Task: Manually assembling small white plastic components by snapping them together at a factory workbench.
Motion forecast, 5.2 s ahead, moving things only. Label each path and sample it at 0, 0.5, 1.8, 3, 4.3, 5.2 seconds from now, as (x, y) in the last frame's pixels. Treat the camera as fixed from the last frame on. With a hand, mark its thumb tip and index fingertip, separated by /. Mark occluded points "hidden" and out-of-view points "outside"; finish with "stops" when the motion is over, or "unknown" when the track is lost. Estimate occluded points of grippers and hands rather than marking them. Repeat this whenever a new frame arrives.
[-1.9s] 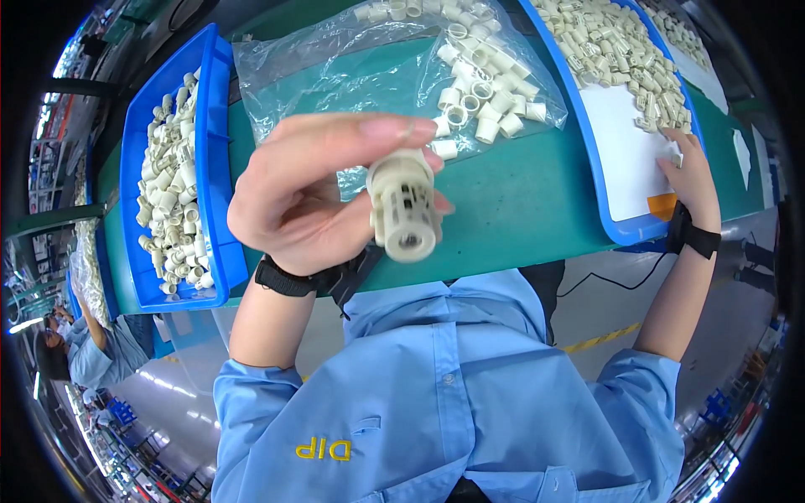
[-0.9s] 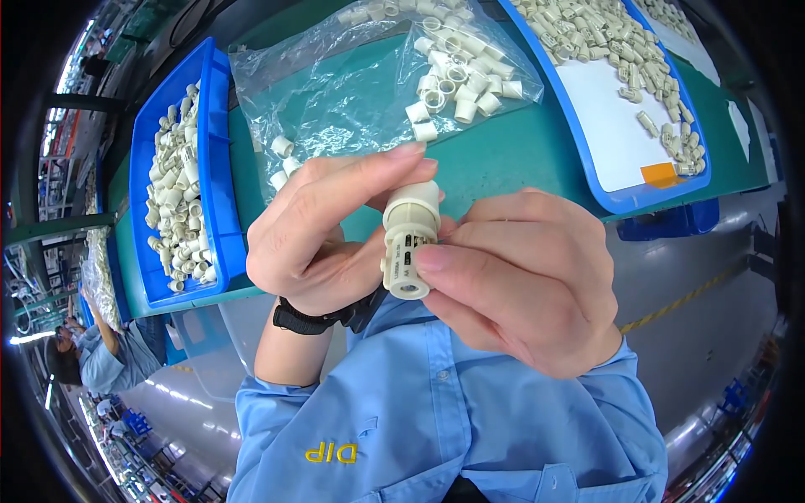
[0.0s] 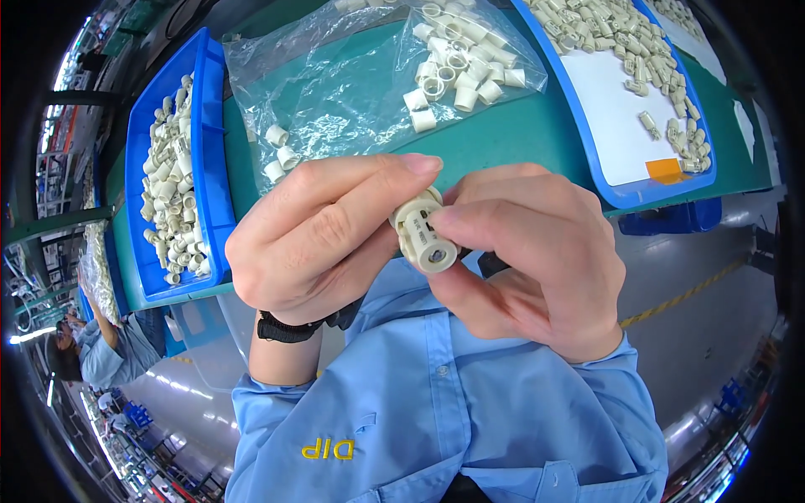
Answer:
white socket with fitted sleeve: (424, 233) (209, 169) hidden hidden hidden hidden
white plastic socket body: hidden hidden (345, 74) (363, 64) (350, 42) (337, 78)
white plastic threaded sleeve: (277, 135) (277, 135) hidden (314, 56) (317, 71) (323, 73)
left hand: (403, 201)/(422, 160) (230, 188)/(206, 161) (272, 161)/(268, 141) (310, 54)/(315, 49) (331, 86)/(321, 56) (330, 83)/(310, 55)
right hand: (419, 257)/(447, 218) (632, 128)/(643, 86) (343, 90)/(340, 66) (352, 71)/(349, 55) (354, 55)/(366, 25) (358, 98)/(332, 68)

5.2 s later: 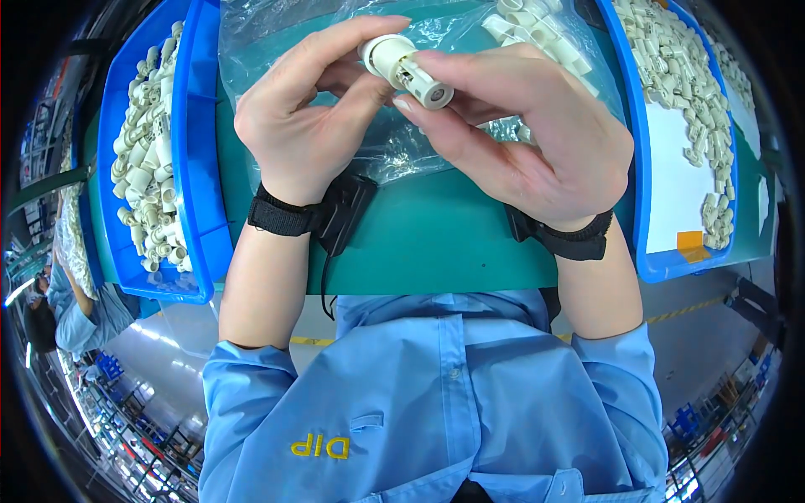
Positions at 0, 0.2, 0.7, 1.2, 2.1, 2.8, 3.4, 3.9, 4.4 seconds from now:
white plastic socket body: (413, 73) (415, 72) (415, 85) (418, 93) (422, 106) (430, 97) (419, 119) (422, 125) (428, 93)
white plastic threaded sleeve: (385, 54) (391, 56) (398, 66) (407, 75) (409, 84) (419, 83) (416, 93) (420, 101) (403, 80)
left hand: (383, 65)/(362, 18) (392, 70)/(377, 22) (411, 83)/(397, 30) (414, 95)/(411, 45) (401, 100)/(413, 52) (429, 105)/(448, 52) (436, 127)/(446, 59) (404, 107)/(462, 67) (404, 95)/(424, 46)
right hand: (431, 107)/(417, 62) (431, 104)/(424, 58) (420, 115)/(435, 58) (412, 133)/(421, 85) (410, 137)/(437, 81) (424, 133)/(449, 77) (410, 152)/(415, 105) (414, 150)/(424, 104) (422, 129)/(445, 72)

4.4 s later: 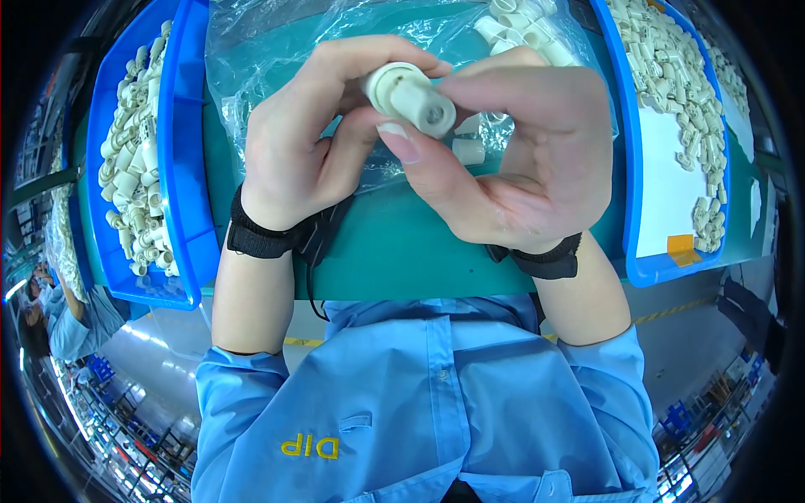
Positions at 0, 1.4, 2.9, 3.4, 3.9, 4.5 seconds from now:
white plastic socket body: (416, 101) (415, 120) (417, 61) (403, 264) (224, 262) hidden
white plastic threaded sleeve: (391, 87) (379, 106) (356, 53) (360, 277) (205, 281) hidden
left hand: (392, 102)/(413, 51) (396, 122)/(416, 68) (375, 69)/(359, 1) (361, 268)/(330, 213) (223, 281)/(205, 260) (102, 176)/(88, 160)
right hand: (410, 138)/(434, 81) (426, 156)/(428, 79) (450, 56)/(435, 67) (424, 280)/(461, 260) (693, 169)/(695, 154) (692, 163)/(696, 158)

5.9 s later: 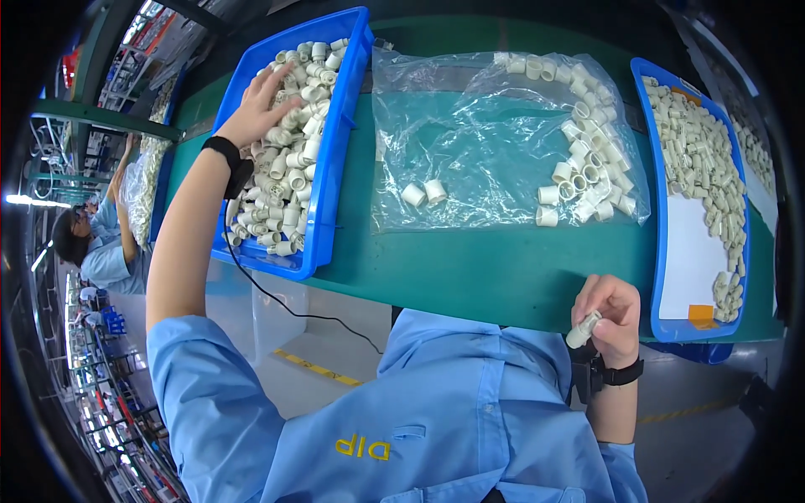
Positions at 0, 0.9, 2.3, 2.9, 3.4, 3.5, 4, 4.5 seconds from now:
white plastic socket body: (584, 329) (577, 330) (573, 332) (571, 329) (572, 328) (572, 328) (572, 327) (579, 299)
white plastic threaded sleeve: (413, 195) (413, 195) (413, 195) (413, 195) (413, 195) (396, 244) (396, 195) (467, 179)
clear plastic bag: (503, 145) (503, 145) (503, 145) (494, 156) (493, 171) (483, 144) stops
left hand: (295, 104)/(293, 67) (271, 127)/(277, 96) (440, 204)/(430, 189) (410, 193)/(391, 207) (394, 218)/(391, 214) (394, 230)/(394, 220) (396, 210)/(410, 192) (474, 190)/(491, 173)
right hand: (591, 324)/(588, 309) (587, 323)/(582, 309) (583, 327)/(580, 313) (579, 324)/(577, 311) (575, 322)/(578, 312) (576, 321)/(577, 311) (579, 321)/(577, 308) (584, 293)/(587, 281)

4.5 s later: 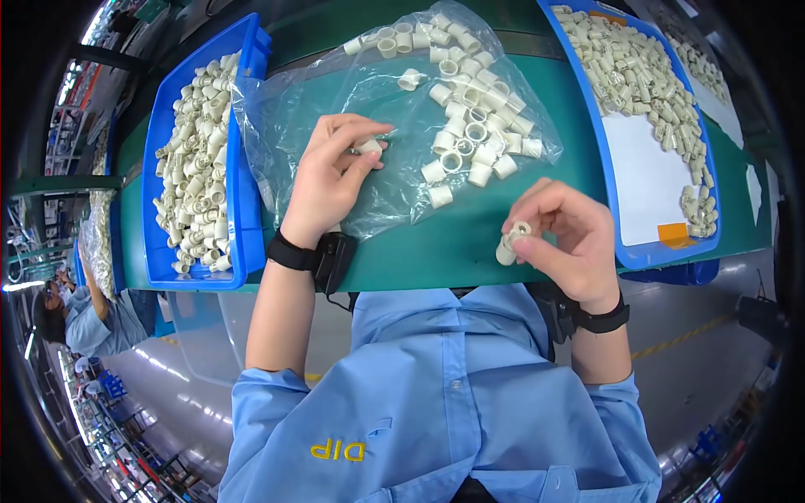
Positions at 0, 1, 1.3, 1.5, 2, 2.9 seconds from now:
white plastic socket body: (513, 243) (428, 86) (423, 88) (421, 88) (410, 100) (413, 100)
white plastic threaded sleeve: (370, 150) (403, 94) (395, 93) (393, 95) (398, 95) (399, 101)
left hand: (381, 159)/(393, 136) (414, 111)/(411, 76) (405, 107)/(404, 71) (403, 108)/(399, 71) (400, 109)/(400, 72) (397, 111)/(406, 76)
right hand: (517, 235)/(518, 221) (435, 91)/(434, 67) (429, 100)/(432, 71) (429, 103)/(428, 72) (415, 119)/(419, 91) (402, 114)/(418, 96)

